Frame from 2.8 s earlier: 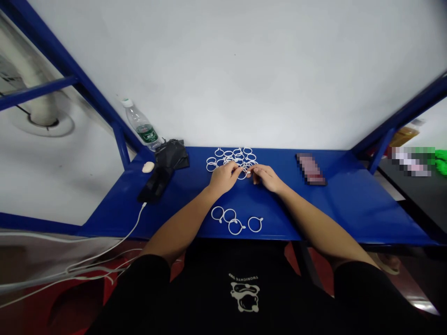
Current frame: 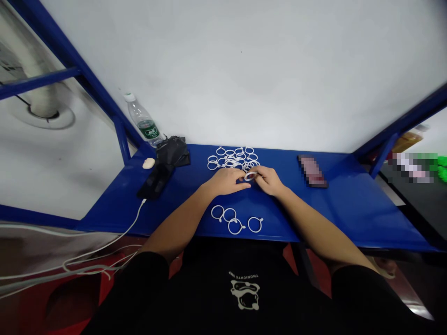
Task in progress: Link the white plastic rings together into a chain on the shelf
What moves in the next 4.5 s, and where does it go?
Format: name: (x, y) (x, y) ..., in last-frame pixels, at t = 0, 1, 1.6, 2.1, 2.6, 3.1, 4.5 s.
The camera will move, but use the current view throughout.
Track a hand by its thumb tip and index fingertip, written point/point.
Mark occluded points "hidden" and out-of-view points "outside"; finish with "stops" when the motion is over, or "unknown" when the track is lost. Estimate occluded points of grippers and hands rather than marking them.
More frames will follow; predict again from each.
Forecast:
white plastic ring: (230, 215) (230, 215) (237, 177) (244, 178) (247, 175) (248, 170) (248, 176)
left hand: (247, 185)/(244, 182) (236, 197)/(236, 189) (235, 171)/(237, 172) (242, 172)/(241, 175) (243, 173)/(243, 174) (241, 173)/(243, 167) (246, 177)/(245, 177)
right hand: (254, 174)/(248, 175) (254, 168)/(250, 162) (247, 178)/(243, 173) (250, 176)/(244, 176) (253, 175)/(247, 178) (257, 172)/(248, 168) (254, 176)/(248, 176)

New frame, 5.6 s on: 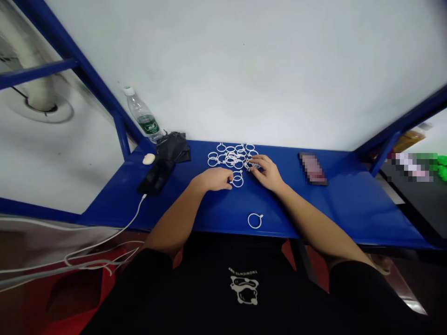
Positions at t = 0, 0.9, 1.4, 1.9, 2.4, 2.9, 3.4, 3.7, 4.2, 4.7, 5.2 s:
white plastic ring: (237, 181) (243, 173) (246, 172) (246, 172) (255, 163) (250, 173) (250, 173) hidden hidden hidden hidden
white plastic ring: (254, 221) (254, 221) (254, 221) (254, 221) (254, 221) (254, 221) (254, 202) (256, 190) (250, 177) (253, 175) (252, 173)
left hand: (230, 188)/(230, 183) (246, 171)/(246, 169) (242, 172)/(244, 172) (241, 171)/(242, 175) (257, 201)/(256, 189) (257, 202)/(254, 196) (255, 200)/(260, 198) (254, 185)/(256, 186) (250, 171)/(252, 172) (252, 174)/(256, 171) (249, 172)/(253, 173)
right hand: (251, 168)/(248, 162) (251, 170)/(247, 170) (249, 173)/(246, 174) (248, 176)/(244, 176) (255, 162)/(253, 159) (253, 165)/(251, 164) (253, 167)/(250, 166) (254, 165)/(250, 164) (255, 172)/(246, 171) (256, 168)/(252, 170) (254, 171)/(251, 170)

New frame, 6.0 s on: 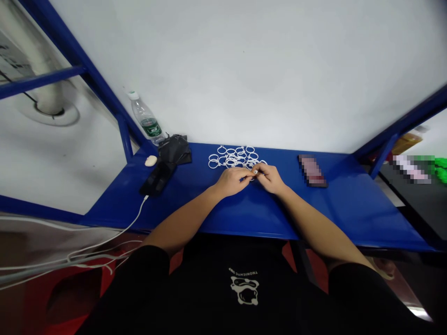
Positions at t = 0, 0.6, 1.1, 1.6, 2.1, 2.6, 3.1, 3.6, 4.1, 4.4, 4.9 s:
white plastic ring: (239, 177) (239, 177) (237, 175) (236, 166) hidden hidden hidden hidden hidden hidden hidden
white plastic ring: hidden hidden hidden hidden hidden hidden hidden hidden (247, 174) (251, 178) (248, 195)
left hand: (251, 176)/(256, 176) (242, 187)/(235, 157) (243, 183)/(240, 161) (239, 171)/(239, 163) (242, 164)/(242, 161) (247, 169)/(247, 169) (247, 171)/(248, 171) (246, 169)/(248, 163) (245, 175)/(250, 168) (244, 176)/(248, 176) (250, 193)/(246, 191)
right hand: (257, 173)/(253, 175) (253, 168)/(247, 162) (246, 173)/(248, 158) (257, 163)/(254, 158) (251, 168)/(250, 165) (248, 174)/(245, 172) (250, 171)/(248, 171) (249, 171)/(246, 169) (247, 177)/(243, 173) (251, 171)/(248, 171) (264, 167)/(258, 165)

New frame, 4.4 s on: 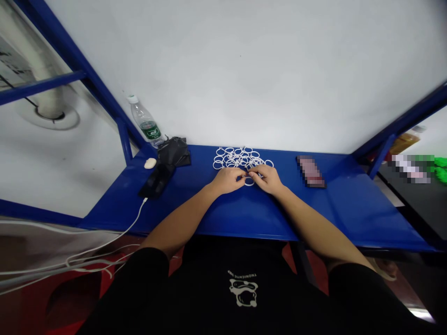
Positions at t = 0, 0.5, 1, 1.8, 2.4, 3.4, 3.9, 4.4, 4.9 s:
white plastic ring: (249, 180) (247, 196) (245, 203) stops
white plastic ring: hidden (263, 172) (260, 173) (252, 178) (249, 180) (248, 187) (250, 190) (250, 194) (250, 194)
white plastic ring: hidden hidden hidden hidden hidden (269, 163) (264, 164) (259, 164) (254, 166)
left hand: (243, 178)/(247, 178) (249, 194)/(245, 192) (248, 186)/(248, 184) (246, 178)/(248, 178) (245, 178)/(247, 178) (244, 181)/(244, 183) (243, 185)/(243, 188) (248, 187)/(250, 184) (248, 181)/(249, 182)
right hand: (250, 173)/(247, 172) (263, 168)/(257, 166) (259, 177)/(253, 176) (249, 178)/(249, 178) (250, 179)/(249, 179) (267, 163)/(263, 159) (264, 166)/(261, 161) (259, 162)/(258, 160) (257, 165)/(256, 164)

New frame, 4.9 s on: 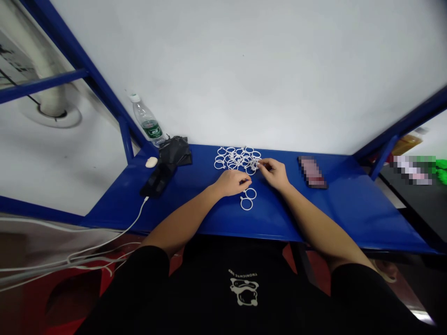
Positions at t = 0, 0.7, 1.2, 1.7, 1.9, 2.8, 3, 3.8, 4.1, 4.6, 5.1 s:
white plastic ring: (255, 166) (249, 176) (250, 177) (249, 175) (248, 174) (249, 171) (244, 191) (241, 195) stops
white plastic ring: hidden hidden hidden hidden hidden hidden (259, 166) (254, 173) (254, 174) (251, 177) (249, 179)
left hand: (249, 181)/(250, 182) (247, 172)/(247, 174) (248, 173)/(248, 174) (247, 172)/(247, 174) (248, 172)/(248, 174) (245, 175)/(246, 177) (248, 187)/(247, 189) (245, 173)/(246, 167) (249, 175)/(251, 170) (249, 173)/(251, 173) (249, 172)/(250, 174)
right hand: (258, 165)/(257, 164) (251, 175)/(249, 175) (252, 174)/(249, 174) (251, 173)/(247, 172) (251, 173)/(247, 171) (254, 170)/(253, 171) (255, 169)/(254, 166) (257, 169)/(254, 170) (257, 169)/(255, 170) (252, 173)/(249, 172) (251, 173)/(250, 176)

